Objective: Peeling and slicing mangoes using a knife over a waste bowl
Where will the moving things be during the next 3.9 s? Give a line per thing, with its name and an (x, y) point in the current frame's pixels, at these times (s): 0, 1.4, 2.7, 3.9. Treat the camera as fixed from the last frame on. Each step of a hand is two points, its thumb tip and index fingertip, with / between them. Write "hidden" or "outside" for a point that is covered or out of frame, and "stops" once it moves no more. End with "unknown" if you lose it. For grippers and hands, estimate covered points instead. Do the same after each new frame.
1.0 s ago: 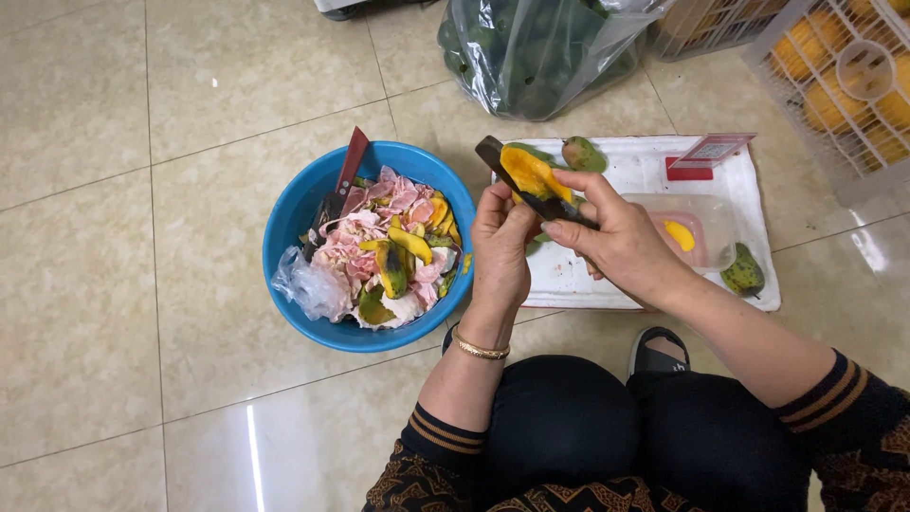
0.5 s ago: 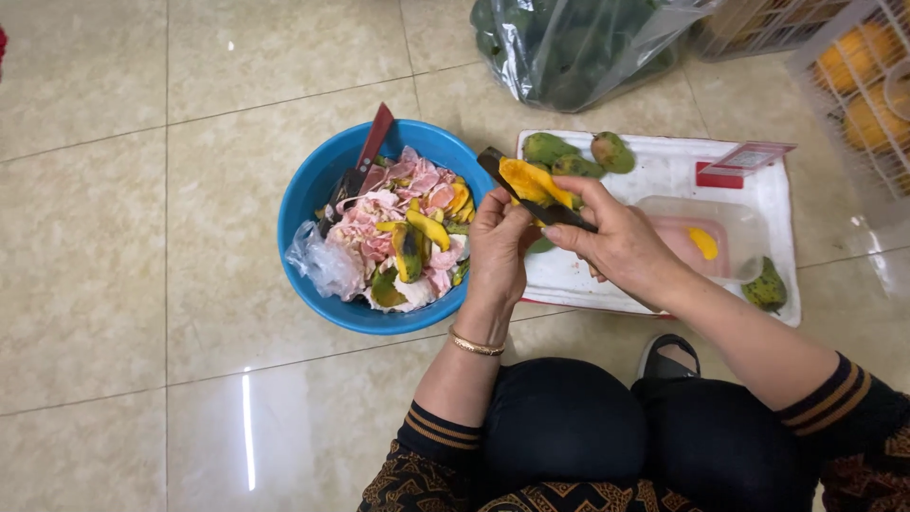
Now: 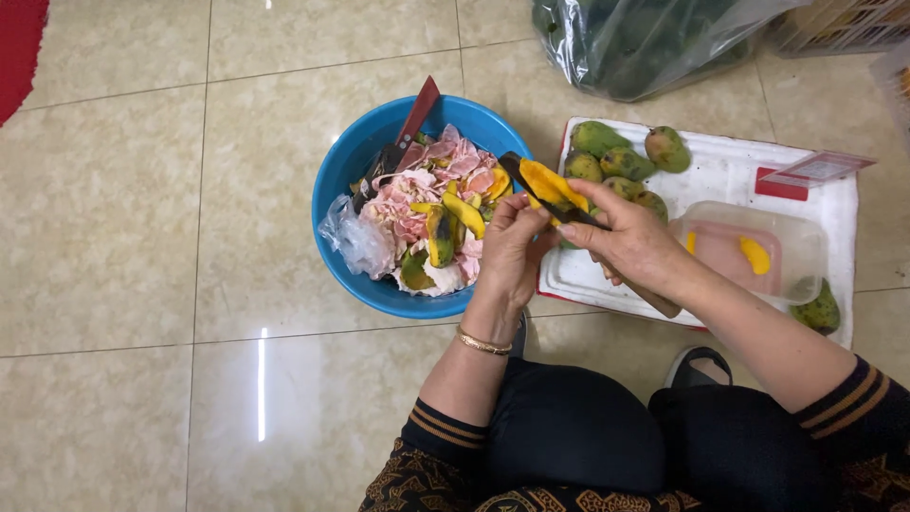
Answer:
knife with dark blade and wooden handle: (590, 230) (562, 240) (522, 226) (549, 178)
yellow mango slice: (547, 188) (491, 195) (443, 241) (440, 245)
left hand: (548, 210)/(533, 201) (505, 218)/(487, 205) (439, 249)/(428, 236) (435, 253)/(424, 249)
right hand: (564, 228)/(568, 182) (533, 242)/(532, 208) (515, 241)/(501, 185) (530, 172)/(516, 171)

